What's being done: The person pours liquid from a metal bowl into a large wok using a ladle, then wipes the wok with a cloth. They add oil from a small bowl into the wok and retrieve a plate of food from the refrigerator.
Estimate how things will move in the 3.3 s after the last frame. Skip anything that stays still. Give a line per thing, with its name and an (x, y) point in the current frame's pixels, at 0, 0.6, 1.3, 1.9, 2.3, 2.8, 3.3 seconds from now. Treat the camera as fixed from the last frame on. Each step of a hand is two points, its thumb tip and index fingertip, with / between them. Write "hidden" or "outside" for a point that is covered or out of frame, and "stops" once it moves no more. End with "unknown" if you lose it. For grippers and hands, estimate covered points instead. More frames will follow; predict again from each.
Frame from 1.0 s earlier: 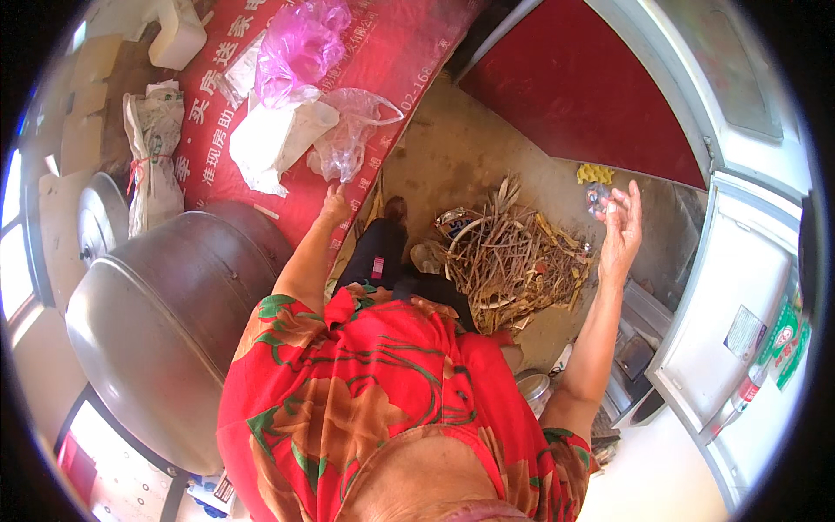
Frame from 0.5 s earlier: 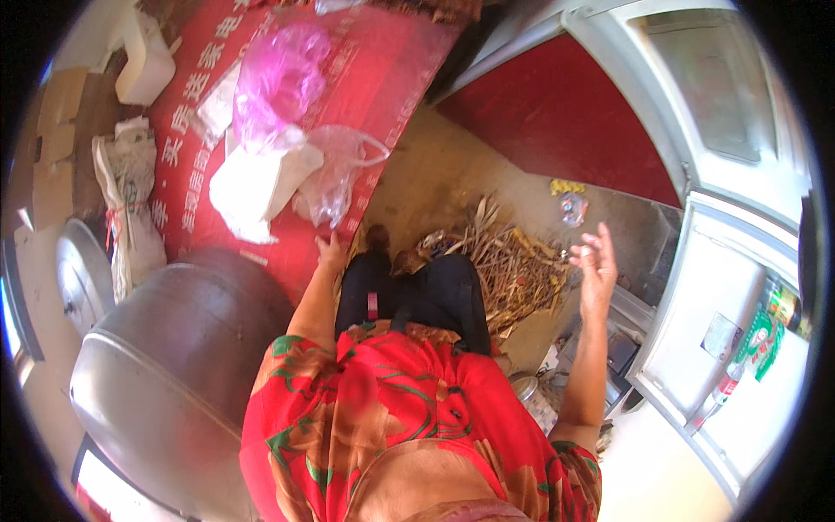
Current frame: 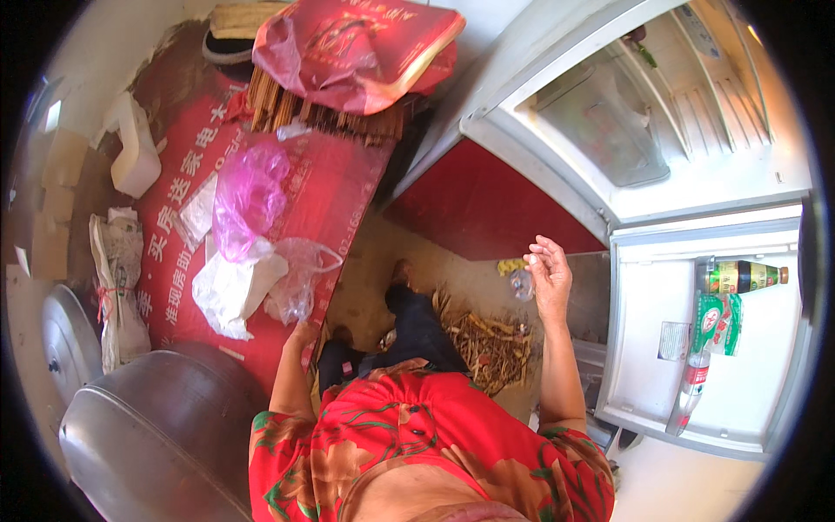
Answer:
blue-and-white bowl of food: (698, 31) (698, 31) (698, 31) (697, 40) (708, 49) (711, 50) (727, 64)
left hand: (311, 333)/(310, 332) (535, 129)/(517, 78) (537, 95)/(519, 56) stops
right hand: (537, 257)/(542, 240) (579, 166)/(584, 160) (711, 70)/(728, 65) (701, 62)/(712, 60) (706, 73)/(718, 73) (707, 76)/(719, 74) (719, 100)/(733, 101)

